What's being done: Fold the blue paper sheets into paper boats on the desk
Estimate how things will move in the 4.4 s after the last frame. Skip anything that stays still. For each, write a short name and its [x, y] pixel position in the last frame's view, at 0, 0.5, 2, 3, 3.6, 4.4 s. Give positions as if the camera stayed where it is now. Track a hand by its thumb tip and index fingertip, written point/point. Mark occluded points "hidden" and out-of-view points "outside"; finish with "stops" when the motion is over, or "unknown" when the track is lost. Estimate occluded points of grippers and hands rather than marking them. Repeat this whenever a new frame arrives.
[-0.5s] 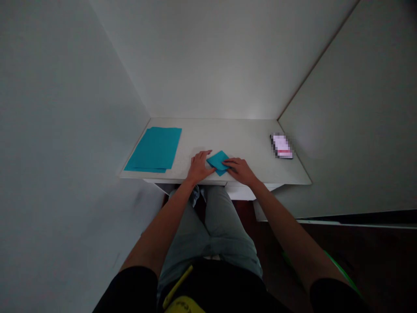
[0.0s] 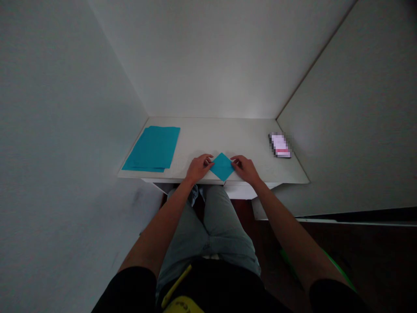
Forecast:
folded blue paper boat: [222, 166] [223, 171] [225, 155] [225, 161] [224, 160] [221, 157]
left hand: [213, 163]/[214, 158] [220, 181]/[224, 165] [223, 166]/[225, 155] [226, 170]/[225, 155] [225, 169]/[224, 155] [213, 159]/[218, 157]
right hand: [232, 163]/[229, 159] [226, 180]/[223, 163] [222, 158]/[225, 150] [221, 163]/[221, 151] [221, 163]/[223, 151] [229, 161]/[224, 158]

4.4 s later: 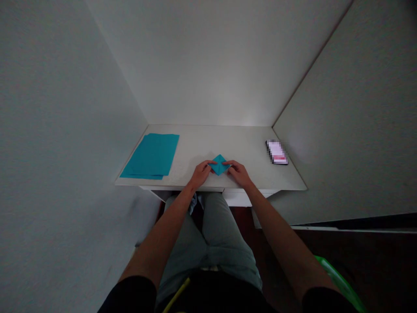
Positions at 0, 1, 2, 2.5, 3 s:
left hand: [211, 166]/[216, 164] [207, 156]/[207, 161] [203, 155]/[203, 166] [195, 154]/[200, 158] [193, 154]/[200, 158]
right hand: [227, 168]/[222, 165] [232, 158]/[235, 162] [234, 158]/[232, 169] [229, 163]/[230, 157] [231, 175]/[228, 174]

